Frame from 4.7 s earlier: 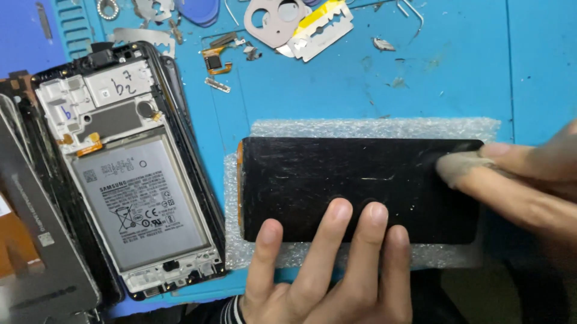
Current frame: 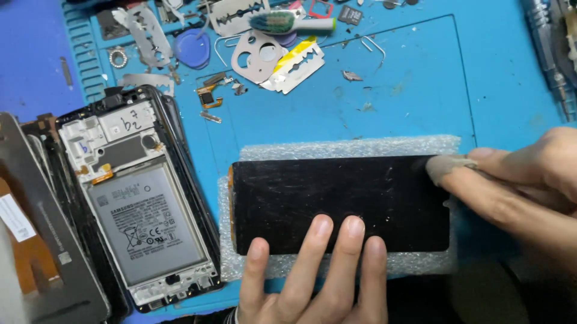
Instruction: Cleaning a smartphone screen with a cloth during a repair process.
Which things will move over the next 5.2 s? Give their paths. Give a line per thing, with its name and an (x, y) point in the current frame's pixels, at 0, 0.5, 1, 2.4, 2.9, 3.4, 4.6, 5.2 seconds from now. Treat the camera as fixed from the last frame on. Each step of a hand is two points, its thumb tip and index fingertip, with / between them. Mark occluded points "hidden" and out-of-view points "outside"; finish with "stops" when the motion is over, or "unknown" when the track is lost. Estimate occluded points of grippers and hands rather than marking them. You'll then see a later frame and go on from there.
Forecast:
small grey cleaning cloth: hidden hidden (465, 165) hidden hidden hidden (431, 168) (427, 164)
left hand: (371, 253)/(376, 244) (380, 258)/(382, 245) (385, 264)/(380, 248) (391, 263)/(381, 239) (393, 262)/(382, 241) (394, 257)/(379, 237) stops

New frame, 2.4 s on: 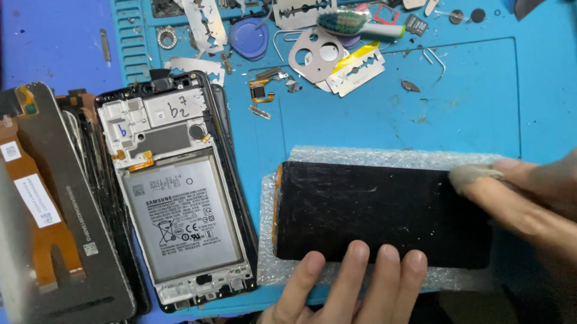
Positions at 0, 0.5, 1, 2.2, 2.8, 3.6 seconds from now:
small grey cleaning cloth: hidden hidden hidden (455, 189) (448, 184) (442, 178)

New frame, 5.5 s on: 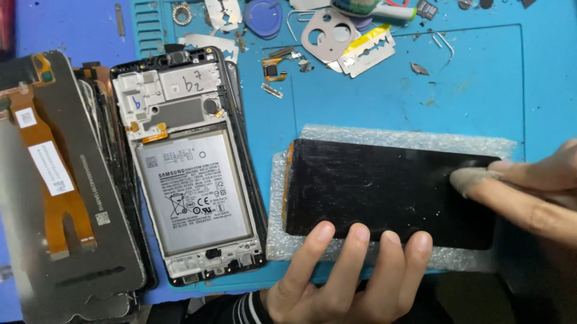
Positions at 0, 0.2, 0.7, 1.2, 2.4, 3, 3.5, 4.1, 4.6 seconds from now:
small grey cleaning cloth: hidden (442, 165) (450, 168) (468, 175) (450, 171) (463, 172) (473, 179) (434, 165) (435, 166)
left hand: (425, 244)/(421, 235) (424, 242)/(422, 235) (427, 246)/(426, 235) (427, 242)/(424, 229) (415, 245)/(415, 231) (420, 245)/(418, 230) (419, 242)/(419, 235) (413, 248)/(414, 235) (412, 252)/(414, 238)

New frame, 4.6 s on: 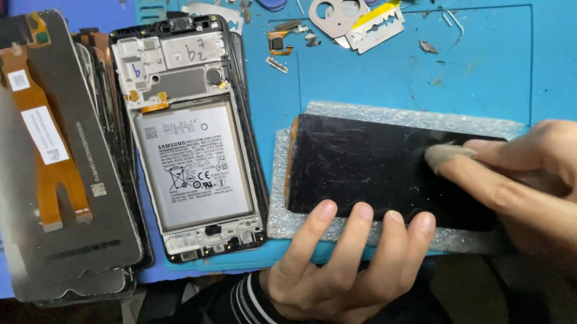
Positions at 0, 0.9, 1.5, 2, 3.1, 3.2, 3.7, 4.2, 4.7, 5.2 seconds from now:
small grey cleaning cloth: (443, 155) (450, 158) (452, 150) (451, 150) (461, 157) (438, 137) (443, 140) (459, 144) (462, 150) (450, 144)
left hand: (424, 235)/(429, 219) (427, 236)/(429, 218) (424, 235)/(427, 218) (425, 232)/(426, 217) (429, 239)/(432, 221) (427, 237)/(431, 220) (429, 238)/(431, 221) (436, 241)/(434, 225) stops
right hand: (522, 214)/(470, 189) (515, 212)/(465, 177) (512, 196)/(470, 171) (519, 217)/(467, 175) (512, 184)/(457, 149) (502, 178)/(438, 146) (467, 171)/(437, 160) (512, 188)/(457, 156) (505, 199)/(459, 158) (465, 169)/(434, 173)

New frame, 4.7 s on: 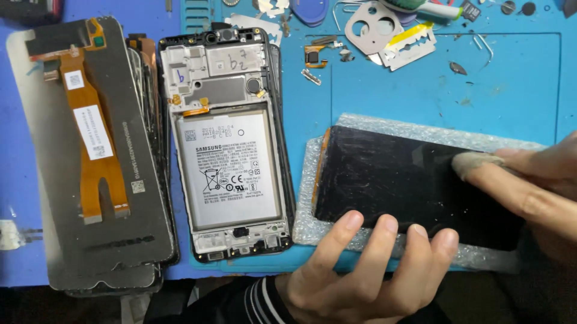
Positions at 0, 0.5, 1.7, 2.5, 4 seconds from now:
small grey cleaning cloth: (471, 163) (459, 157) (479, 178) (460, 155) (451, 165)
right hand: (512, 212)/(468, 171) (474, 182)/(442, 184) (510, 210)/(446, 173) (501, 194)/(440, 160) (472, 177)/(436, 179)

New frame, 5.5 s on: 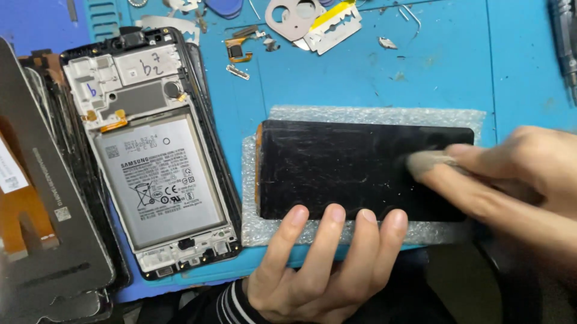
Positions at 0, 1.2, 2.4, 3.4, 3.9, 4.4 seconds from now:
small grey cleaning cloth: (425, 162) (425, 151) (422, 156) (443, 161) (432, 148) (431, 156)
left hand: (399, 229)/(401, 215) (397, 220)/(400, 211) (400, 219)/(397, 212) (397, 216)/(395, 207) (401, 217)/(395, 209) (402, 214)/(400, 212)
right hand: (444, 186)/(419, 174) (460, 199)/(425, 164) (470, 194)/(425, 166) (496, 296)/(443, 267) (459, 281)/(417, 254) (489, 313)/(428, 267)

